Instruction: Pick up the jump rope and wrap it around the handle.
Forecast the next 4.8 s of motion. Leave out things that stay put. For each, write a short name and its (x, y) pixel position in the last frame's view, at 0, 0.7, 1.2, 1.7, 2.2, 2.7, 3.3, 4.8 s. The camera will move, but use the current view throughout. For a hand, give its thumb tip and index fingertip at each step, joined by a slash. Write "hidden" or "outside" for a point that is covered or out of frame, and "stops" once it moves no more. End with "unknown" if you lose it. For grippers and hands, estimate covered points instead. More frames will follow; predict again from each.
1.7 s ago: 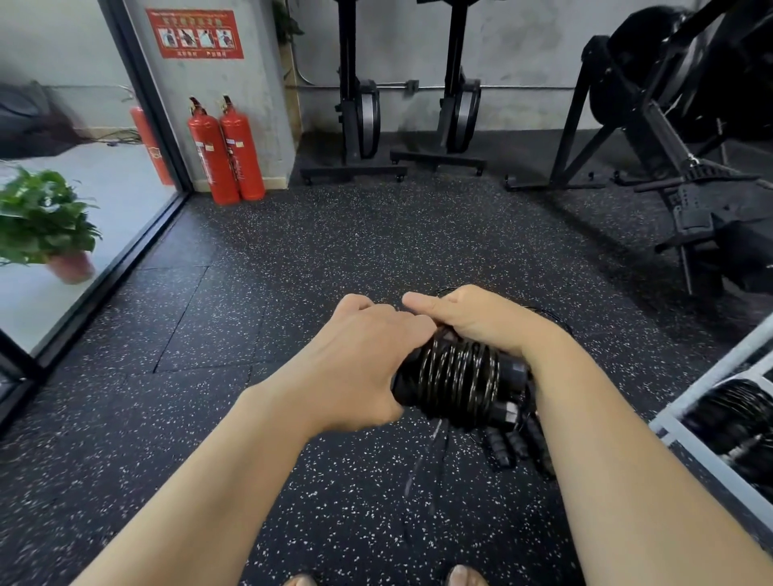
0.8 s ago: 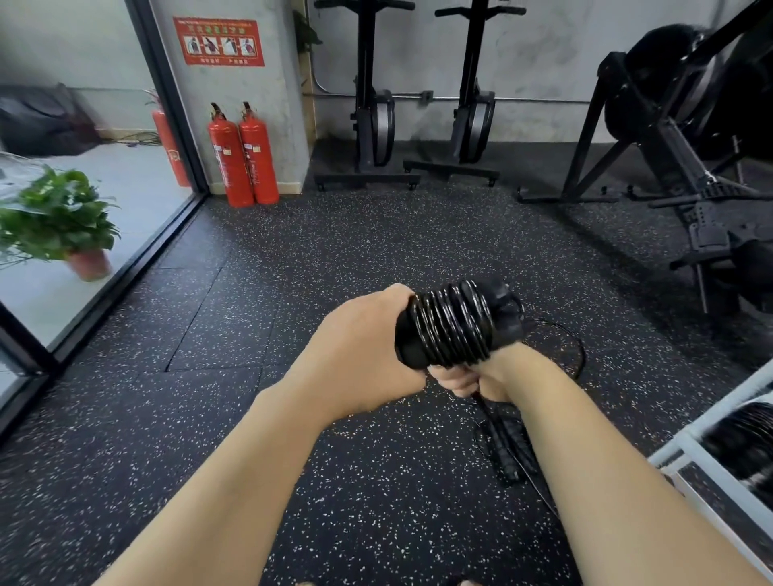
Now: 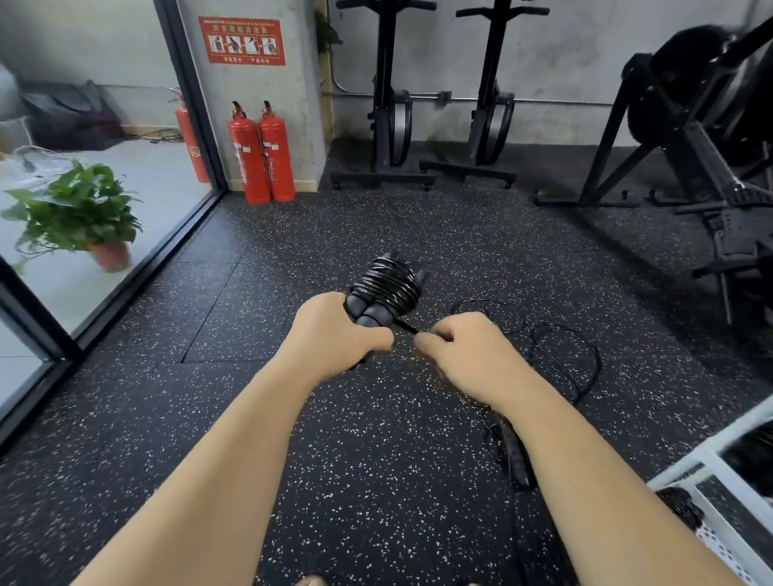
black jump rope with foam handles: (382, 294) (433, 336) (495, 401) (500, 384) (451, 294) (418, 281) (421, 276) (478, 405)
left hand: (388, 340)/(365, 327) (418, 340)/(409, 313) (445, 384)/(457, 363) (458, 399)/(463, 374) (443, 345)/(419, 316) (424, 320)/(395, 307) (435, 347)/(410, 327) (420, 419)/(426, 390)
right hand: (415, 333)/(436, 359) (430, 289)/(482, 330) (447, 284)/(506, 330) (454, 318)/(481, 356) (461, 326)/(461, 346) (434, 316)/(444, 341) (415, 302)/(425, 337) (422, 325)/(479, 360)

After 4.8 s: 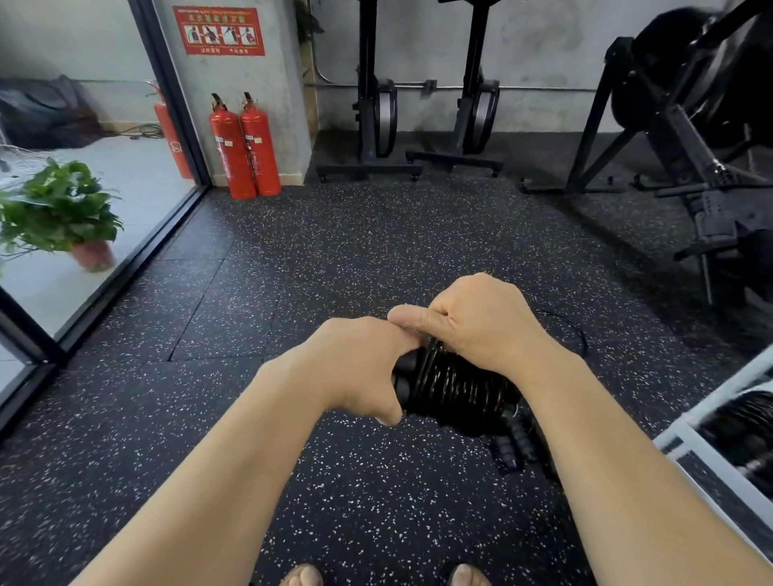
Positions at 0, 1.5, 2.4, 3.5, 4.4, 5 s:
black jump rope with foam handles: (452, 387) (410, 266) (402, 244) (412, 265) (397, 261) (402, 265)
left hand: (396, 404)/(402, 374) (395, 300)/(414, 312) (395, 275)/(414, 284) (419, 300)/(414, 320) (392, 287)/(388, 319) (392, 295)/(393, 318)
right hand: (391, 309)/(453, 342) (423, 290)/(411, 295) (458, 267)/(431, 287) (410, 317)/(439, 327) (385, 309)/(406, 286) (391, 311)/(408, 294)

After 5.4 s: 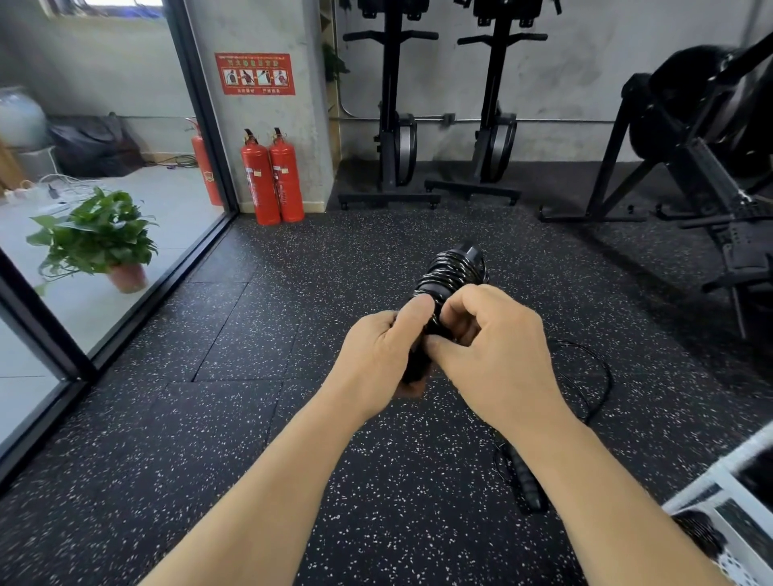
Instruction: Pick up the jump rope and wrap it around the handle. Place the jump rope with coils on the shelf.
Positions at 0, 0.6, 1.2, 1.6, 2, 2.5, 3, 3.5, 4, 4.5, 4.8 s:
black jump rope with foam handles: (441, 292) (436, 290) (426, 292) (428, 302) (444, 309) (430, 300) (495, 320) (623, 385) (745, 523) (701, 549) (663, 538)
left hand: (434, 296)/(425, 351) (425, 305)/(421, 357) (414, 300)/(420, 345) (411, 285)/(436, 334) (436, 293)/(451, 344) (434, 307)/(421, 332) (494, 352)/(459, 303) (633, 378)/(576, 371) (744, 500)/(728, 513) (692, 534)/(693, 553) (650, 526)/(652, 532)
right hand: (427, 339)/(444, 331) (431, 332)/(443, 328) (436, 326)/(433, 312) (455, 308)/(456, 326) (451, 308)/(460, 324) (482, 282)/(477, 298) (483, 319)/(484, 329) (622, 377)/(611, 387) outside/(759, 511) (696, 548)/(693, 539) (664, 545)/(669, 544)

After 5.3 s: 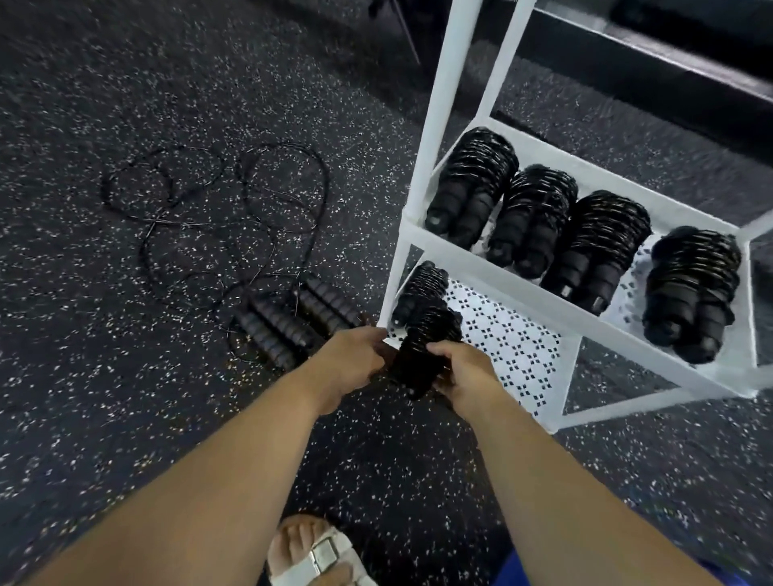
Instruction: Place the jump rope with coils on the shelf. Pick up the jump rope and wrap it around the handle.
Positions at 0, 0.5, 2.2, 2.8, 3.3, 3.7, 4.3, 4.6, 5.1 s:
black jump rope with foam handles: (425, 346) (456, 314) (450, 322) stops
black jump rope with foam handles: (275, 331) (275, 331) (275, 331) (268, 325) (253, 307) (30, 302) hidden hidden hidden
left hand: (376, 365)/(388, 338) (388, 373)/(399, 334) (89, 412)/(129, 335) (138, 386)/(148, 348) (88, 401)/(95, 359) outside unknown
right hand: (424, 350)/(431, 347) (452, 317)/(461, 314) (275, 360)/(263, 351) (262, 358)/(299, 317) (237, 332)/(271, 330) outside/(75, 341) unknown

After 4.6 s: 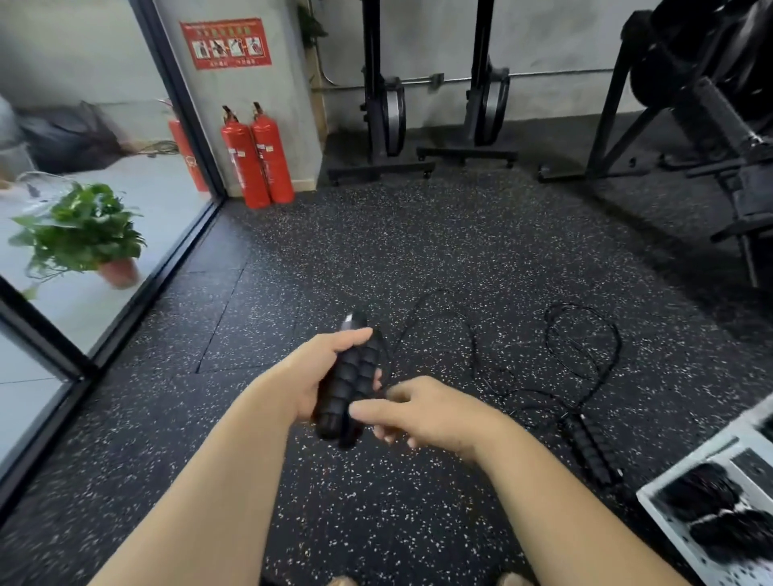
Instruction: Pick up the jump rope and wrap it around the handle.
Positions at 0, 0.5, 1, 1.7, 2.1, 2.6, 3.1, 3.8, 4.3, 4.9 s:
black jump rope with foam handles: (349, 381) (328, 366) (269, 379) (282, 359) (276, 355) (268, 377) (229, 381) (355, 356) (299, 319) (272, 328)
left hand: (380, 339)/(381, 362) (350, 398)/(342, 366) (322, 387)/(305, 373) (300, 363)/(311, 339) (293, 366)/(310, 336) (304, 401)/(306, 364) (281, 367)/(264, 357) (395, 341)/(402, 323) (319, 283)/(326, 267) (282, 287)/(274, 287)
right hand: (349, 409)/(371, 431) (381, 363)/(380, 310) (410, 338)/(408, 350) (371, 373)/(376, 320) (395, 350)/(433, 373) (428, 324)/(418, 341) (443, 303)/(478, 342) (376, 310)/(393, 357) (418, 325)/(396, 326) (377, 351)/(393, 356)

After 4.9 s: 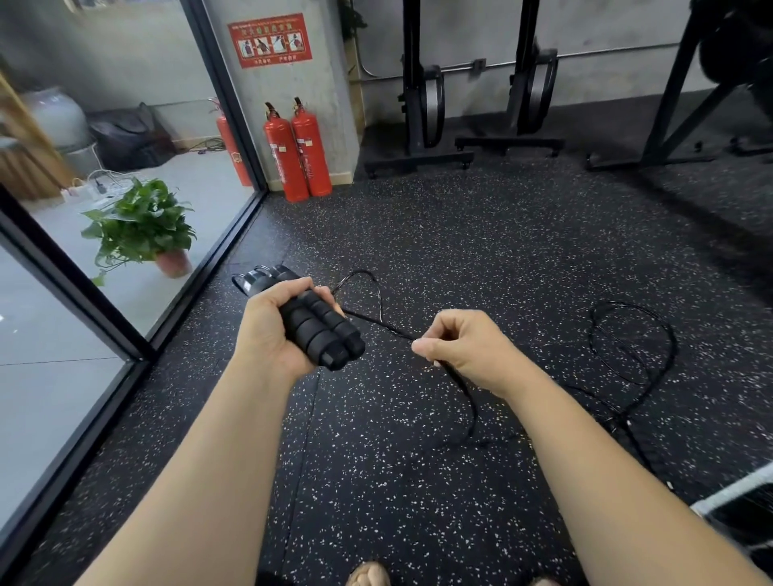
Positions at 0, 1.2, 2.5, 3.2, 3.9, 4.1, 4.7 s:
black jump rope with foam handles: (309, 319) (365, 318) (362, 331) (254, 336) (349, 324) (307, 327) (202, 316)
left hand: (319, 279)/(312, 279) (388, 282)/(381, 274) (381, 294)/(370, 294) (258, 300)/(247, 308) (360, 283)/(361, 275) (318, 290)/(321, 278) (209, 252)/(197, 262)
right hand: (410, 345)/(427, 351) (402, 287)/(383, 304) (404, 302)/(433, 345) (446, 298)/(474, 345) (406, 291)/(422, 341) (442, 269)/(446, 322) (520, 197)/(583, 254)

